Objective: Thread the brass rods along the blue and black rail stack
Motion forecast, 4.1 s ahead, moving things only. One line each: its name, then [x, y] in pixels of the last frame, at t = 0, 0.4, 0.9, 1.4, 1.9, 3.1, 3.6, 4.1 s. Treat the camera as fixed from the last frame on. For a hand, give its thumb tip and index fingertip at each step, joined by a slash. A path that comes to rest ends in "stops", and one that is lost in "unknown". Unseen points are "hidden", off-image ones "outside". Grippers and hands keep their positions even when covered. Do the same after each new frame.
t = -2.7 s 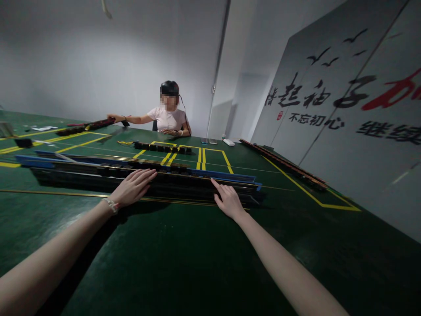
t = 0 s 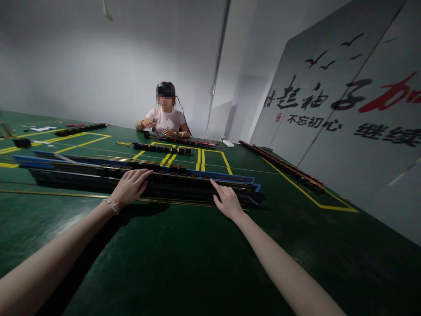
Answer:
left hand: [146, 182]/[153, 172] [130, 175]/[133, 170] [145, 185]/[154, 174] [134, 178]/[139, 172] [131, 177]/[134, 171] [130, 176]/[131, 170] [133, 178]/[133, 170] [150, 199]/[158, 183]
right hand: [215, 195]/[211, 179] [215, 195]/[212, 179] [215, 195]/[211, 179] [215, 195]/[211, 179] [215, 195]/[211, 179] [203, 206]/[204, 207] [204, 205]/[205, 206] [203, 203]/[205, 204]

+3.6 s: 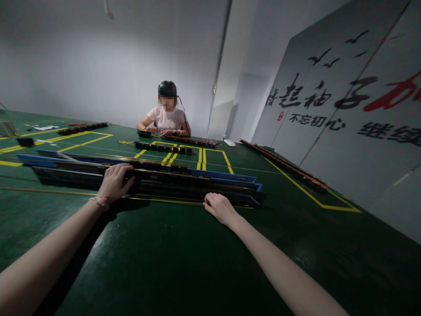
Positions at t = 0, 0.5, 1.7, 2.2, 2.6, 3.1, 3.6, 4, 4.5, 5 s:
thin brass rod: [137, 198] [139, 198] [148, 181] [151, 179] [151, 180] [150, 180] [149, 173] stops
left hand: [134, 177]/[134, 169] [151, 198]/[159, 182] [72, 175]/[35, 170] [75, 172]/[49, 159] [134, 175]/[121, 154] [170, 196]/[171, 173] [184, 193]/[189, 173] [206, 190]/[213, 173] [205, 190]/[210, 175] [205, 189]/[209, 175]
right hand: [205, 204]/[206, 205] [204, 202]/[206, 203] [243, 183]/[243, 179] [246, 184]/[248, 179] [236, 185]/[238, 173] [223, 191]/[218, 178] [231, 186]/[230, 177] [233, 184]/[233, 176] [232, 184]/[234, 178] [233, 184]/[237, 178]

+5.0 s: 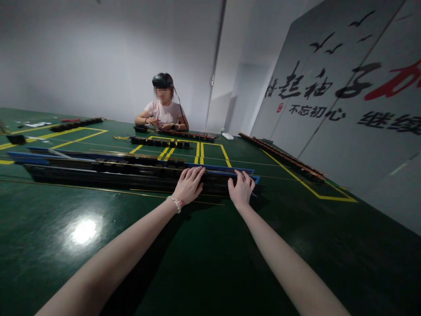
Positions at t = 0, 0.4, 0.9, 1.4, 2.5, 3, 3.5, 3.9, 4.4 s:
left hand: [202, 183]/[206, 169] [202, 183]/[206, 169] [202, 183]/[206, 169] [201, 184]/[206, 170] [188, 178]/[196, 168] stops
right hand: [231, 177]/[234, 171] [231, 177]/[234, 171] [231, 178]/[235, 171] [231, 177]/[232, 172] [226, 178]/[224, 172] [228, 177]/[226, 172] [229, 178]/[228, 172] [228, 178]/[227, 171] [226, 179]/[224, 171]

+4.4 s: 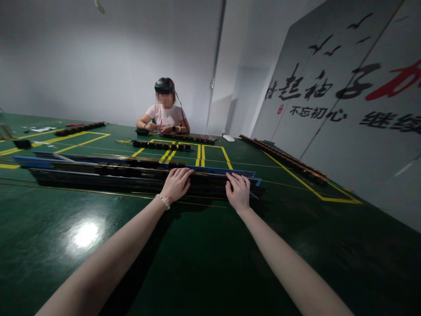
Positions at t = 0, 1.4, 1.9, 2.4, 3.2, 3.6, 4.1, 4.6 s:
left hand: [189, 179]/[195, 171] [177, 176]/[182, 170] [167, 181]/[175, 169] [166, 180]/[173, 169] [157, 175]/[162, 168] [154, 175]/[161, 168] [140, 172]/[145, 168] [124, 170]/[126, 165]

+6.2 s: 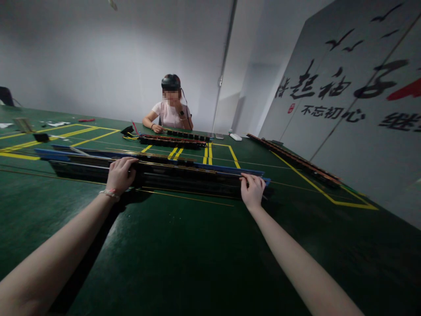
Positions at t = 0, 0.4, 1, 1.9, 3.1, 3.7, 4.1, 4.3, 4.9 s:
left hand: [134, 169]/[139, 161] [135, 169]/[140, 160] [136, 169]/[140, 160] [128, 167]/[129, 160] [127, 167]/[126, 159] [121, 163]/[120, 156] stops
right hand: [243, 178]/[240, 175] [237, 180]/[234, 173] [234, 181]/[232, 172] [237, 179]/[236, 173] [235, 180]/[233, 173] [242, 178]/[239, 174] [237, 180]/[235, 174] stops

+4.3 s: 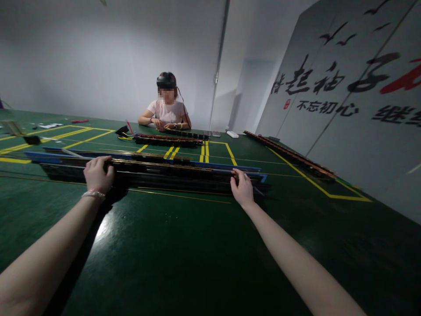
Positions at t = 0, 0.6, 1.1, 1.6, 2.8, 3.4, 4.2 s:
left hand: [112, 165]/[112, 158] [113, 164]/[113, 157] [113, 163]/[111, 158] [109, 162]/[103, 156] [148, 174]/[152, 162] [145, 174]/[147, 159] [136, 169]/[136, 161]
right hand: [232, 177]/[232, 170] [232, 177]/[232, 170] [231, 178]/[231, 170] [233, 177]/[232, 171] [227, 179]/[223, 169] stops

